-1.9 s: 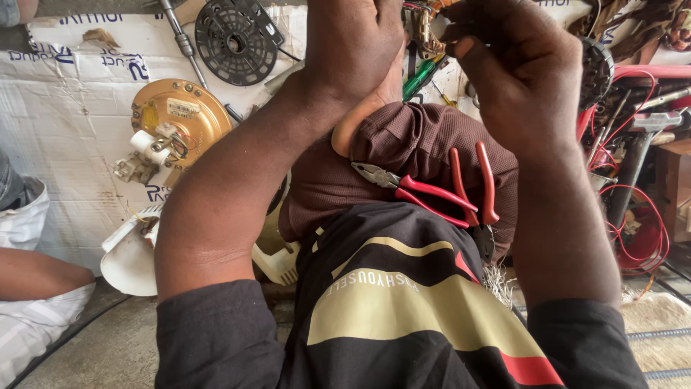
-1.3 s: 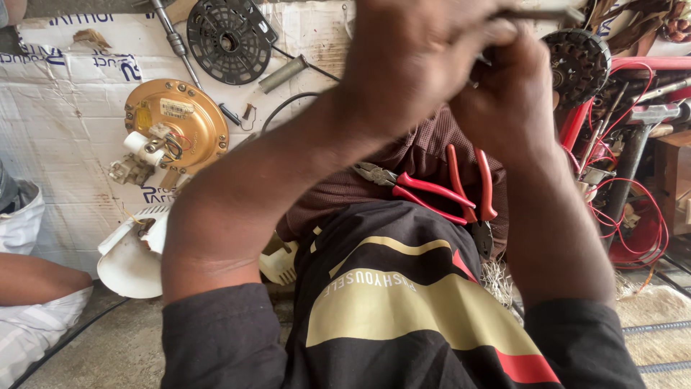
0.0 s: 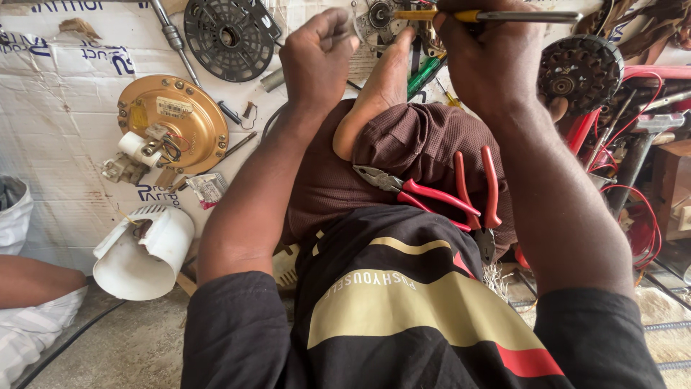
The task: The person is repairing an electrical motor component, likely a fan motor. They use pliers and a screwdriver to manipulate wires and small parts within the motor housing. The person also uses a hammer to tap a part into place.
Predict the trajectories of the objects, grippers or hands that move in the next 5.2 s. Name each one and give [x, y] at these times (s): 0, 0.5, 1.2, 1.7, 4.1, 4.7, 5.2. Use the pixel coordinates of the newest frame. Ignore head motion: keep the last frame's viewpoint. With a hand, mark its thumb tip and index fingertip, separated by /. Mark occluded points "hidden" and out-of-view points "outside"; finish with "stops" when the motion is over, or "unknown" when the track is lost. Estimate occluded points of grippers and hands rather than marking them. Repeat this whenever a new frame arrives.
red-handled combination pliers: [413, 191] [413, 191] [415, 188] [410, 195] [474, 43] [443, 52] [518, 112]
yellow-handled screwdriver: [480, 16] [366, 23] [370, 22] [373, 20] hidden hidden hidden
left hand: [354, 36]/[346, 13] [355, 65]/[346, 43] unknown
right hand: [445, 19]/[447, 8] [373, 26]/[366, 14] [441, 197]/[442, 188] [422, 213]/[430, 206] [466, 76]/[462, 38] [462, 85]/[442, 21] [500, 164]/[528, 81]

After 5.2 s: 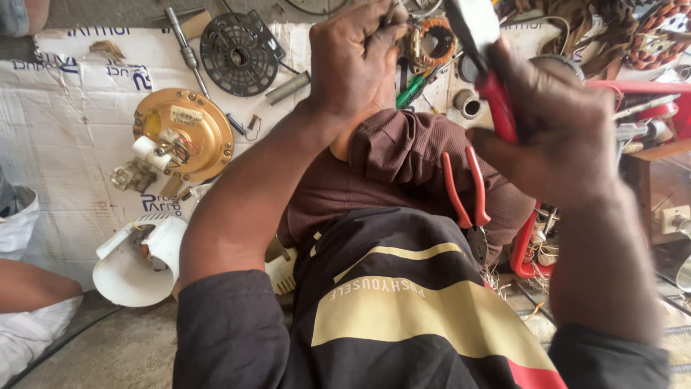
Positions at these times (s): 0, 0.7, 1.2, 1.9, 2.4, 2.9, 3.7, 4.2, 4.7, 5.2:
red-handled combination pliers: [489, 78] [498, 161] [496, 162] [495, 161] [494, 161] [518, 83] [478, 30] [494, 16] [491, 18] [434, 167]
left hand: [397, 22]/[398, 17] outside/[353, 6] [344, 3]/[352, 20] [345, 2]/[353, 19] [352, 7]/[361, 23] [404, 24]/[395, 36] [396, 13]/[400, 18] [397, 6]/[399, 14] [398, 4]/[398, 14] outside/[377, 6]
right hand: [480, 133]/[495, 52] [485, 191]/[507, 141] [485, 191]/[506, 141] [485, 191]/[505, 140] [485, 191]/[504, 141] [509, 134]/[540, 61] [516, 65]/[503, 3] [519, 54]/[496, 4] [510, 57]/outside [456, 202]/[435, 146]

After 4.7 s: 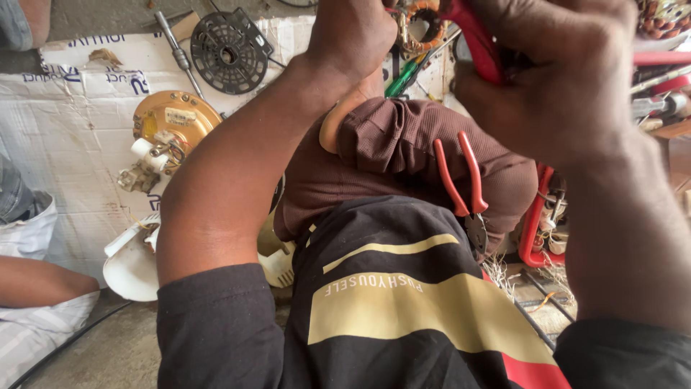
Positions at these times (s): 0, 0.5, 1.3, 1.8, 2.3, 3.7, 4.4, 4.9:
red-handled combination pliers: [466, 19] [427, 169] [399, 188] stops
yellow-handled screwdriver: hidden hidden outside outside outside outside outside [437, 2]
silver motor end housing with bearing: [365, 26] [365, 26] [365, 26] [363, 33] [366, 32] [366, 36] [366, 38] [390, 30]
left hand: [382, 5]/[382, 16] outside/[361, 9] [354, 3]/outside [360, 22]/[341, 23] [362, 24]/[342, 23] [360, 27]/[346, 25] [358, 32]/[347, 29] [369, 5]/outside
right hand: [481, 61]/[456, 2] [445, 205]/[423, 149] outside outside outside outside outside outside

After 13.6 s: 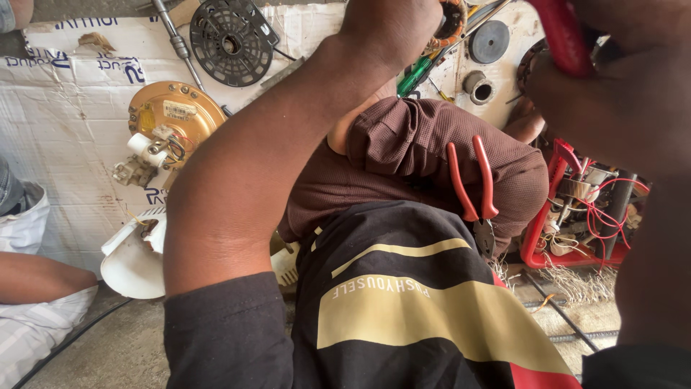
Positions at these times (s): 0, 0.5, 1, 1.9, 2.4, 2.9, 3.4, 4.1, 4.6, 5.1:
red-handled combination pliers: [556, 16] [550, 16] [541, 14] [528, 10] [566, 6] [427, 198] [421, 174] stops
yellow-handled screwdriver: hidden hidden hidden hidden hidden hidden [471, 29] outside outside [461, 35]
silver motor end housing with bearing: hidden hidden hidden hidden hidden [386, 17] [372, 17] [363, 17] stops
right hand: [535, 64]/[530, 2] [541, 60]/[535, 22] [537, 56]/[533, 25] [536, 59]/[524, 16] [548, 67]/[555, 3] [452, 231]/[422, 188] [461, 54]/[473, 54] outside outside [403, 8]/[411, 8]

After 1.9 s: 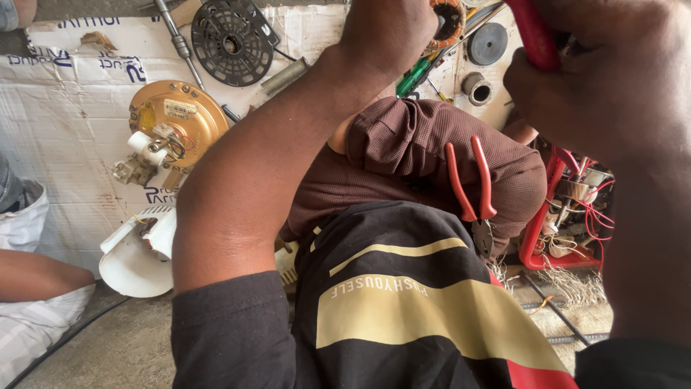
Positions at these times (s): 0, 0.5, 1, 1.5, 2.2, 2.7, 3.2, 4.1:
red-handled combination pliers: [527, 16] [564, 13] [426, 200] [421, 177] stops
yellow-handled screwdriver: hidden hidden hidden [471, 35] [501, 2] outside [461, 40] [483, 58]
silver motor end housing with bearing: hidden hidden [388, 22] [374, 21] [365, 21] stops
left hand: [423, 6]/[421, 9] outside/[411, 9] outside/[270, 13] outside/[455, 1] [354, 12]/[346, 7] [360, 13]/[342, 17] [362, 8]/[344, 17] [357, 23]/[345, 32]
right hand: [534, 65]/[523, 23] [546, 73]/[552, 11] [451, 233]/[421, 190] [461, 59]/[473, 59] [428, 4]/outside outside [404, 13]/[412, 13] [421, 30]/[429, 25]

